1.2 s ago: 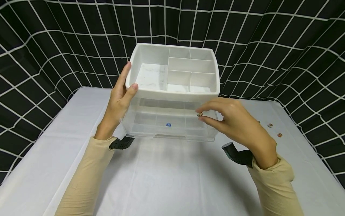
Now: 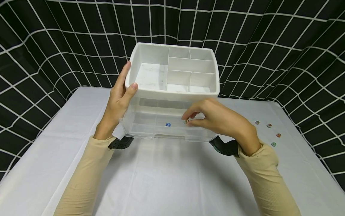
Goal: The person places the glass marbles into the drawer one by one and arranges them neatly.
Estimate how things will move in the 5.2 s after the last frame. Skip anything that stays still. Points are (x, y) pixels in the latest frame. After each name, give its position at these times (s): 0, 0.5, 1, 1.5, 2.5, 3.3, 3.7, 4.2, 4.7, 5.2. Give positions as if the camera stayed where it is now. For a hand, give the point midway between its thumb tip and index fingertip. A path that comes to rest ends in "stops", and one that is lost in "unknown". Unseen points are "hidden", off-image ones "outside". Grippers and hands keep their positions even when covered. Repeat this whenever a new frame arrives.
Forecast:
amber swirl glass marble: (186, 121) (184, 123) (171, 125) stops
right hand: (190, 123) (188, 125) (190, 122) (202, 119) (226, 121) (240, 126) (247, 126) (254, 124) (259, 126) (259, 129)

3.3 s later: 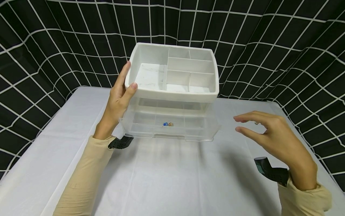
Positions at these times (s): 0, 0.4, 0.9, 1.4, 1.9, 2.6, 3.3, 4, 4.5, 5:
teal green glass marble: (273, 144) (273, 144) (273, 144) (273, 144) (273, 144) (273, 144) (273, 144) (273, 144) (273, 144) (265, 143)
right hand: (239, 126) (246, 126) (253, 124) (258, 126) (258, 129) (265, 133) (269, 136) (271, 140) (273, 143) (269, 142)

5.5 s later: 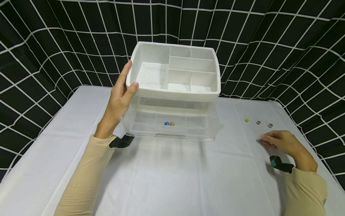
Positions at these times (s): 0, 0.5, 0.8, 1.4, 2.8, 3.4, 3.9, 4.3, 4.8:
teal green glass marble: (263, 138) (258, 133) (256, 130) (254, 127) (248, 121) (233, 113) (219, 110) (208, 113) (199, 115)
right hand: (265, 138) (260, 133) (258, 131) (256, 129) (249, 124) (234, 116) (221, 114) (210, 116) (202, 119)

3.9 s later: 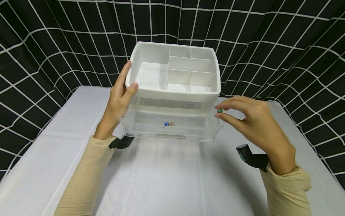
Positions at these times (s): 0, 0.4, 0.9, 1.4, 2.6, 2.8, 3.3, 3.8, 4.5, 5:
teal green glass marble: (219, 110) (209, 113) (199, 115) (193, 118) hidden hidden hidden hidden hidden hidden
right hand: (221, 114) (210, 116) (202, 119) (196, 122) (191, 122) (192, 120) (199, 118) (208, 116) (221, 114) (231, 114)

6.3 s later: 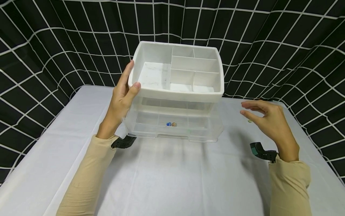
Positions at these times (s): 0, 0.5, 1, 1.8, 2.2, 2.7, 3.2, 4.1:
right hand: (244, 108) (247, 109) (249, 111) (251, 117) (251, 119) (251, 121) (250, 123) (249, 126)

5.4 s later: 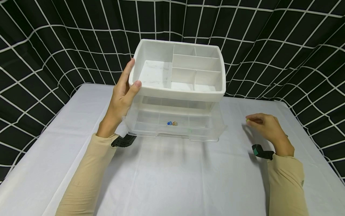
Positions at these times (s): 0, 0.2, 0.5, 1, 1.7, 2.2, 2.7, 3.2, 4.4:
yellow-green glass marble: (248, 119) (248, 118) (248, 117) (247, 113) (246, 109) (244, 108) (241, 108) (235, 110) (212, 117)
right hand: (250, 119) (250, 118) (250, 116) (250, 113) (249, 109) (247, 108) (245, 109) (239, 112) (216, 120)

